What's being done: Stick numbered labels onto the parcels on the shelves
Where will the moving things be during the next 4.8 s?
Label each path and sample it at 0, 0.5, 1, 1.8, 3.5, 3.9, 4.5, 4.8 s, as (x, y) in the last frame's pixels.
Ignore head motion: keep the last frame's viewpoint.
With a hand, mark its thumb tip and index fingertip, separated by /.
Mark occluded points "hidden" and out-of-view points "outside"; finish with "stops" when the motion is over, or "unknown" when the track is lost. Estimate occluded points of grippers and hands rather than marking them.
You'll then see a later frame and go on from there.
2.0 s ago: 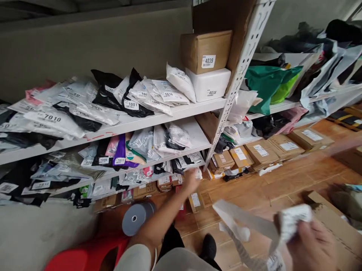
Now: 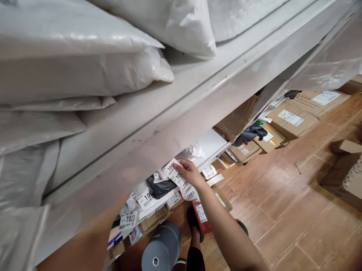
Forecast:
strip of numbered labels: (182, 183) (181, 185) (180, 190) (180, 210) (228, 219) (207, 210) (191, 202) (189, 201)
white parcel with red logo: hidden hidden hidden hidden hidden (181, 184) (176, 190) (172, 191)
right hand: (174, 165)/(171, 166) (174, 163)/(173, 167) (172, 165)/(171, 167) (177, 187)/(184, 197) (232, 214)/(232, 216) unknown

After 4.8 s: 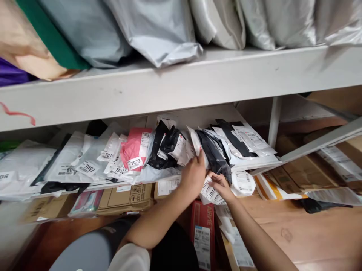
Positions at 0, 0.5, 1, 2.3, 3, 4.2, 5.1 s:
strip of numbered labels: (212, 193) (205, 195) (199, 197) (175, 201) (191, 184) (200, 193) (167, 182)
black parcel numbered 1001: (159, 147) (159, 147) (159, 147) (168, 141) (168, 141) (167, 144) (163, 144)
white parcel with red logo: (195, 143) (198, 155) stops
left hand: (200, 166)/(201, 151) (195, 174)/(200, 169) (183, 160)/(188, 157) (168, 167)/(171, 151) (157, 170)/(167, 154) (159, 178)/(163, 166) (153, 167)/(157, 165)
right hand: (208, 183)/(209, 183) (203, 186)/(205, 185) (198, 189)/(199, 190) (173, 194)/(179, 193) (161, 179)/(158, 180) (166, 176)/(166, 177) (166, 175)/(172, 180)

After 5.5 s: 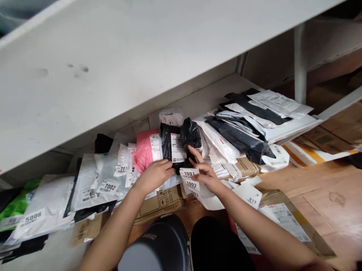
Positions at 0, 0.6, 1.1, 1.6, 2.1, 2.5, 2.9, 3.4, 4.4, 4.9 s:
strip of numbered labels: (192, 184) (187, 187) (184, 179) (182, 188) (205, 196) (200, 175) (196, 175) (210, 202) (239, 202) (232, 196)
white parcel with red logo: (219, 143) (219, 143) (219, 143) (219, 143) (219, 143) (219, 143) (219, 143) (219, 143) (224, 140) (227, 143)
small white parcel: (208, 149) (208, 149) (208, 149) (208, 149) (208, 149) (208, 149) (208, 149) (208, 149) (216, 155) (213, 147)
left hand: (173, 173)/(173, 174) (175, 167)/(175, 167) (174, 164)/(173, 164) (174, 163)/(171, 162) (188, 152)/(196, 138) (196, 139)/(196, 142) (198, 141)/(195, 142) (197, 144)/(196, 143) (217, 158)/(232, 150) (226, 153)/(218, 150)
right hand: (191, 175)/(200, 179) (181, 166)/(181, 167) (181, 167)/(179, 168) (178, 169)/(182, 174) (201, 180)/(199, 181) (202, 153)/(197, 153) (197, 147)/(195, 152) (207, 173)/(213, 184) (235, 180)/(233, 181) (227, 175)/(222, 170)

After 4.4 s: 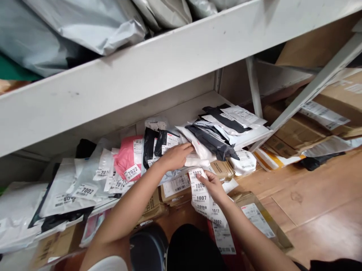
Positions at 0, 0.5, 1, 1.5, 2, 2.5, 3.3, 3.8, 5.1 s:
strip of numbered labels: (201, 194) (197, 190) (187, 184) (187, 184) (193, 196) (204, 186) (203, 187) (219, 183) (259, 203)
white parcel with red logo: (196, 145) (198, 147) (200, 149) (200, 149) (200, 149) (204, 148) (212, 147) (212, 147) (223, 144)
left hand: (186, 158)/(198, 151) (194, 154)/(188, 152) (188, 154)/(191, 152) (189, 153)/(189, 148) (187, 151)/(188, 148) (197, 155)/(203, 158) (198, 156)/(196, 153) (207, 165)/(217, 162) (218, 151)/(213, 141)
right hand: (199, 176)/(199, 178) (193, 172)/(191, 169) (188, 158)/(189, 156) (189, 160)/(189, 158) (192, 177)/(196, 184) (205, 168)/(202, 167) (202, 170)/(204, 176) (222, 173)/(221, 172) (253, 182)/(259, 188)

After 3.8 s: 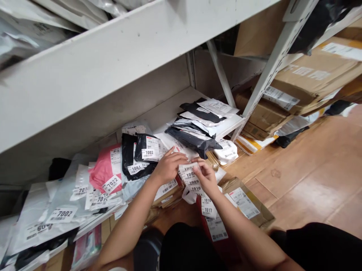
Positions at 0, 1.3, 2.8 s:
strip of numbered labels: (192, 179) (224, 191) hidden
white parcel with red logo: (174, 145) (187, 142) hidden
left hand: (180, 164)/(189, 159) (188, 149)/(183, 139) unknown
right hand: (194, 169)/(194, 168) (217, 174)/(226, 177) unknown

